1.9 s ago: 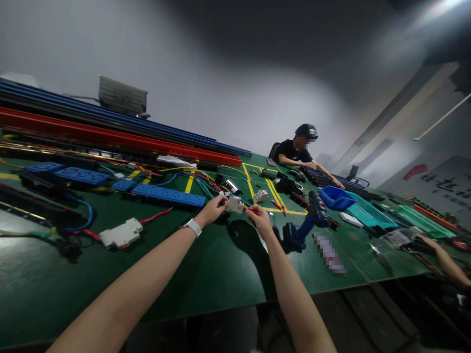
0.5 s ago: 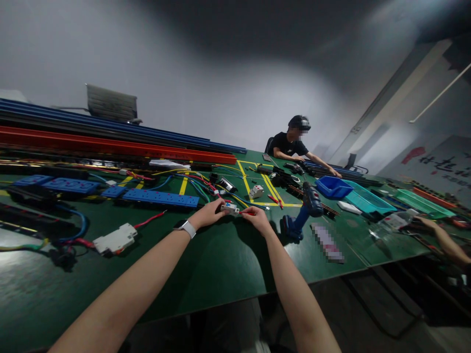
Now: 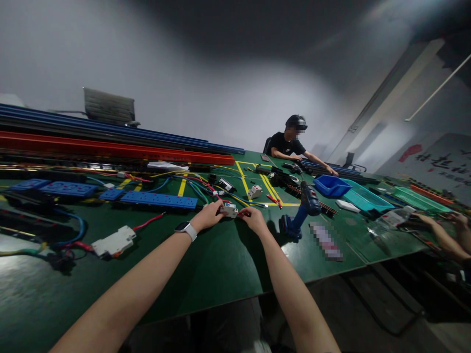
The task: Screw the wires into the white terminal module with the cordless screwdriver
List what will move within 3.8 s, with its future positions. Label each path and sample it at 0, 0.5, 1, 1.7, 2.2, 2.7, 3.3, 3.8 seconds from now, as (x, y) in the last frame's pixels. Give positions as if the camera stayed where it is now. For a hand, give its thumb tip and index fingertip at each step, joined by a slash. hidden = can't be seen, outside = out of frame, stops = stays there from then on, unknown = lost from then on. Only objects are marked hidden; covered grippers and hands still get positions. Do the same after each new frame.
blue cordless screwdriver: (301, 214) (301, 214) (301, 214) (301, 214) (301, 214) (301, 214) (302, 213) (282, 252)
left hand: (225, 214)/(225, 209) (229, 215)/(226, 210) (232, 216)/(230, 208) (228, 218)/(235, 210) stops
right hand: (240, 217)/(240, 213) (242, 217)/(241, 212) (249, 219)/(248, 200) (249, 210)/(249, 199) (258, 206)/(258, 201) (310, 222)/(317, 217) (292, 207)/(294, 205) (274, 244)/(271, 238)

